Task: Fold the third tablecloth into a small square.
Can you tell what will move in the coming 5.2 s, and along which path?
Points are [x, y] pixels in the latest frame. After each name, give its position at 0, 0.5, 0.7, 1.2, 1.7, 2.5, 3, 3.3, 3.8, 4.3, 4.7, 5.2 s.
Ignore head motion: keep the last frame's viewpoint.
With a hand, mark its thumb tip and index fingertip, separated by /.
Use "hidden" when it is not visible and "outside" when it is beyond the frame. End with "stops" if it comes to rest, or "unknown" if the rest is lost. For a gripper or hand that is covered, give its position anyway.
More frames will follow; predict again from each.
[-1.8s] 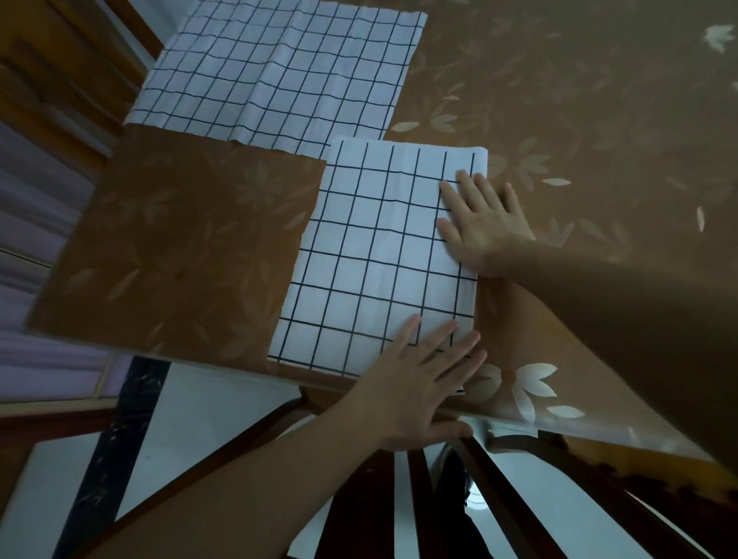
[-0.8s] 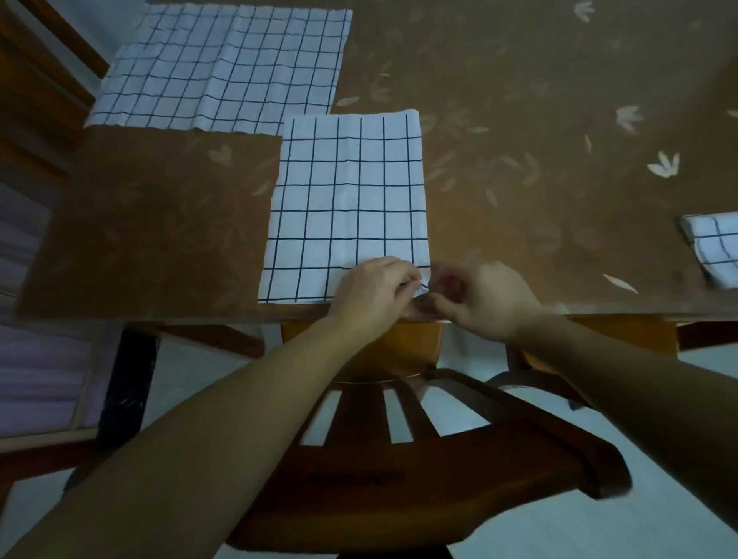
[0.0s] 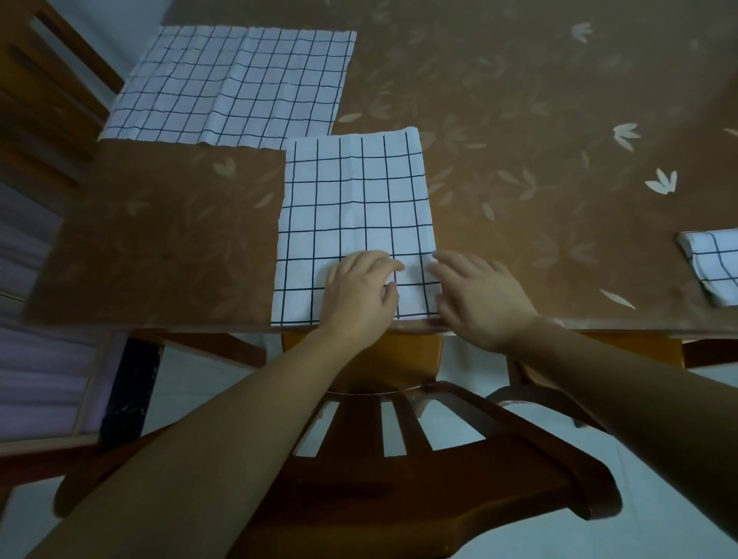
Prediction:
white grid-patterned tablecloth: [355, 225] [352, 226] [353, 228] [361, 232] [374, 219] [391, 244] [375, 271] [368, 260] [365, 256] [359, 254] stops
left hand: [390, 280]/[399, 261] [383, 332]/[380, 290] [359, 327]/[358, 282] [355, 323]/[354, 293] [357, 316]/[363, 263] [321, 262]/[321, 261] [302, 253]/[305, 250] [298, 248]/[289, 217] [289, 254]/[280, 213] [289, 244]/[271, 214] [287, 244]/[277, 215] [363, 275]/[356, 235]
right hand: [436, 294]/[430, 274] [432, 328]/[426, 316] [429, 333]/[427, 318] [422, 281]/[440, 274] [444, 263]/[453, 237] [459, 230]/[451, 239] [432, 243]/[434, 252] [423, 227]/[426, 242] [411, 246]/[413, 260] [424, 238]/[434, 252] [428, 237]/[431, 257] [425, 235]/[432, 260]

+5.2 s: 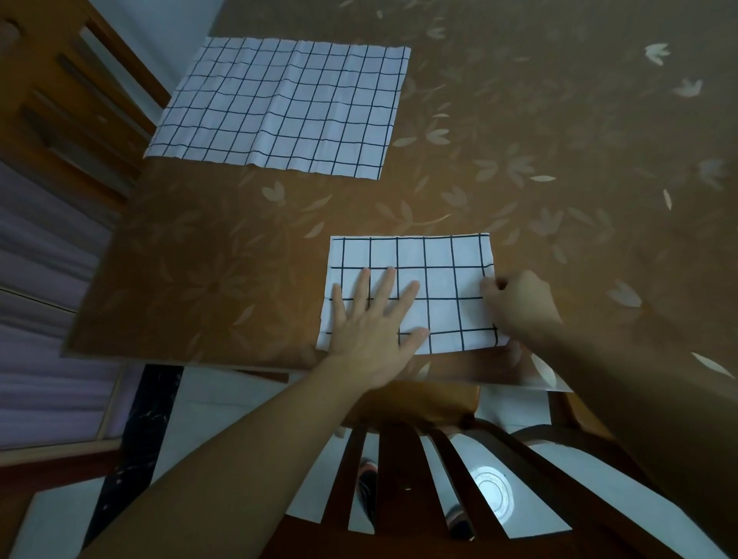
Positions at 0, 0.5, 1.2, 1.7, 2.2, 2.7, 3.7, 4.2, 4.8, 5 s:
white grid-patterned tablecloth: [412, 293] [412, 291] [410, 294] [413, 294] [421, 295] [458, 315] [446, 315] [474, 326] [454, 326] [443, 325]
left hand: [424, 322]/[415, 276] [427, 329]/[410, 272] [398, 316]/[375, 263] [399, 315]/[377, 264] [443, 357]/[434, 319] [414, 330]/[421, 339] [385, 298]/[382, 296] [390, 301]/[406, 297] [410, 297]/[410, 266] [447, 335]/[421, 284]
right hand: [491, 279]/[495, 306] [395, 296]/[401, 252] [447, 291]/[457, 247] [467, 364]/[466, 318] [485, 347]/[493, 349] [500, 319]/[505, 318] [489, 269]/[493, 261] [517, 279]/[522, 285] [504, 290]/[482, 280] [459, 322]/[445, 280]

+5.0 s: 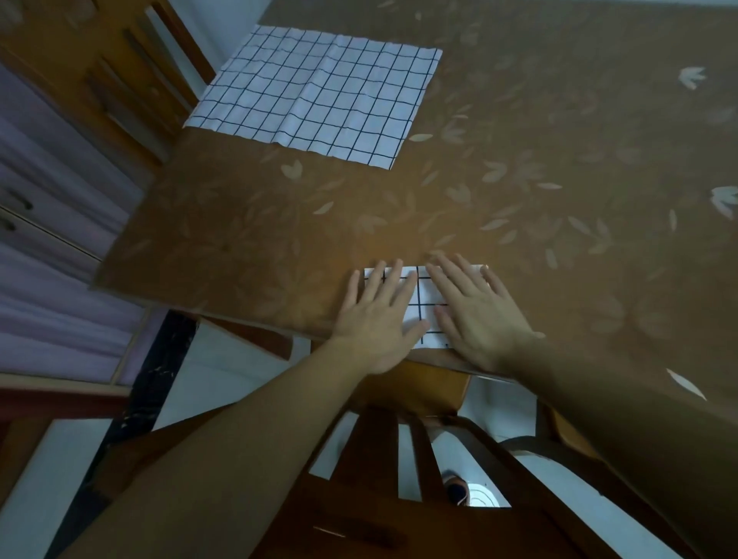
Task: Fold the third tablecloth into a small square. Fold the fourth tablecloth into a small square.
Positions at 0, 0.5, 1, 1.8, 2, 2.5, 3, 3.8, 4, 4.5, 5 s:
white grid-patterned tablecloth: [424, 307] [424, 307] [426, 308] [419, 298] [404, 292] stops
left hand: [427, 316]/[411, 268] [431, 331]/[410, 266] [406, 358]/[393, 285] [353, 331]/[354, 334] [339, 315]/[338, 318] [381, 294]/[384, 255] [390, 305]/[380, 254] [127, 305]/[142, 239] [18, 275]/[38, 204] outside [90, 59]/[117, 32]
right hand: [438, 305]/[433, 267] [432, 311]/[430, 267] [456, 323]/[464, 273] [458, 338]/[455, 329] [441, 331]/[438, 328] [405, 291]/[423, 258] [404, 295]/[431, 251] [291, 316]/[343, 273] [201, 296]/[266, 248] [36, 160]/[107, 132] [161, 84]/[214, 78]

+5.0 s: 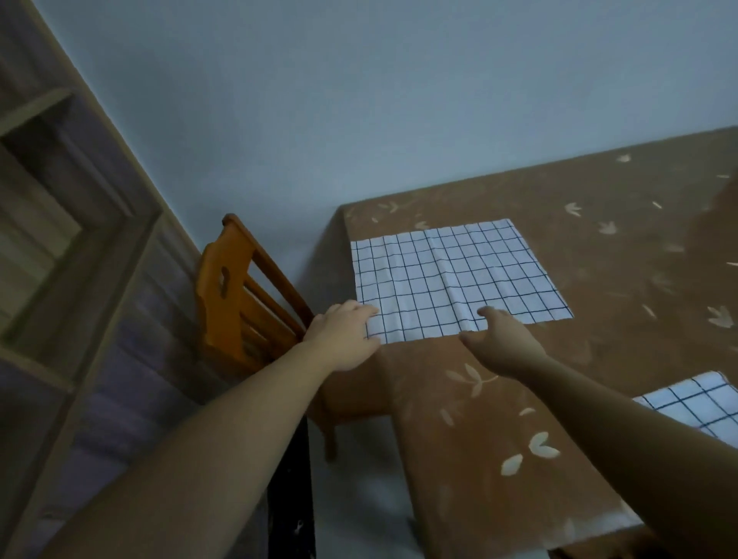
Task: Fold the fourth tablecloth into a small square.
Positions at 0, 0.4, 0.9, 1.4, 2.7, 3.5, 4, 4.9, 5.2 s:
white grid-patterned tablecloth: [450, 280] [450, 280] [442, 285] [446, 284] [452, 208] [420, 282] [403, 279] [426, 283] [412, 287]
left hand: [380, 332]/[378, 300] [379, 283]/[387, 264] [386, 292]/[399, 273] [368, 316]/[397, 285] [396, 143]/[410, 168] [349, 271]/[351, 272] [330, 277]/[331, 275] [356, 282]/[359, 280] [343, 282]/[344, 282]
right hand: [459, 329]/[479, 307] [439, 302]/[462, 290] [381, 314]/[410, 296] [401, 311]/[416, 307] [433, 255]/[410, 286] [452, 287]/[460, 293] [463, 289]/[466, 294] [408, 307]/[413, 318] [449, 290]/[452, 299]

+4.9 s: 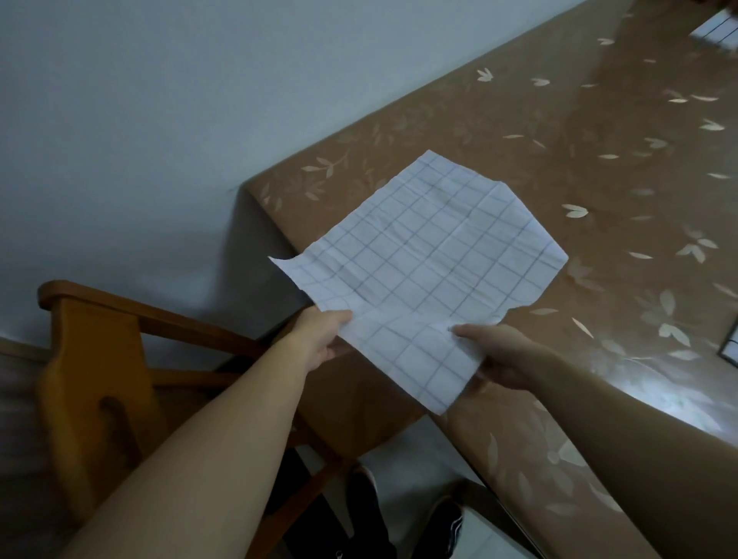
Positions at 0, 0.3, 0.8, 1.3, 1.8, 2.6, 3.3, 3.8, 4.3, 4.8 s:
white grid-patterned tablecloth: [427, 271] [405, 280] [426, 278] [435, 240] [452, 242] [479, 249] [457, 268] [463, 268] [457, 260] [454, 259]
left hand: [353, 316]/[353, 309] [331, 322]/[322, 315] [342, 306]/[339, 295] [342, 261]/[336, 252] [368, 189]/[375, 206] [425, 262]/[438, 234] [437, 287]/[424, 290] [413, 247]/[415, 224] [439, 271]/[433, 230] [438, 270]/[429, 228]
right hand: [449, 331]/[454, 339] [495, 287]/[495, 295] [478, 315]/[481, 325] [498, 299]/[522, 276] [503, 282]/[500, 287] [552, 276]/[547, 283] [532, 288]/[534, 292] [547, 264]/[545, 268] [540, 245]/[533, 255] [504, 248]/[522, 220]

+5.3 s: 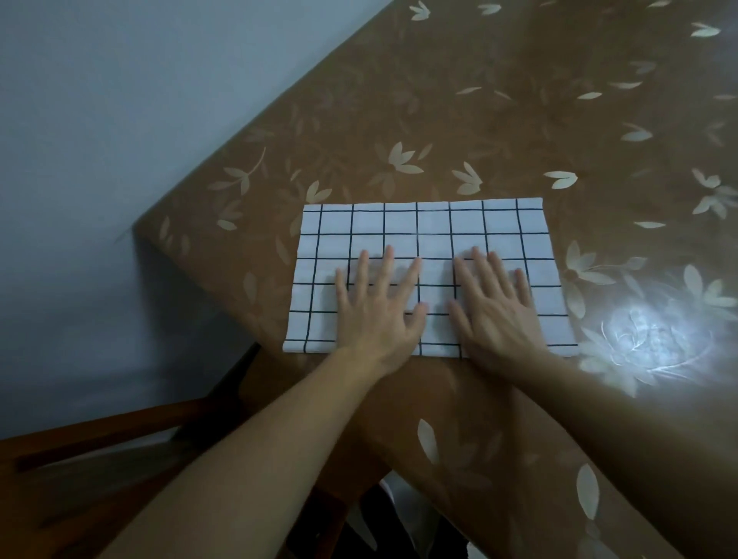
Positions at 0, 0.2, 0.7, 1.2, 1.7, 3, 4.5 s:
white grid-patterned tablecloth: [427, 278] [425, 280] [426, 283] [430, 287] [407, 299] [368, 296] [398, 317]
left hand: [424, 299]/[415, 252] [414, 309]/[405, 264] [436, 345]/[424, 295] [452, 372]/[454, 339] [370, 356]/[392, 351] [327, 389]/[330, 380] [310, 334]/[311, 330]
right hand: [448, 299]/[459, 255] [458, 313]/[464, 265] [506, 320]/[521, 274] [490, 358]/[498, 364] [498, 396]/[488, 379] [502, 351]/[484, 330] [476, 328]/[470, 314]

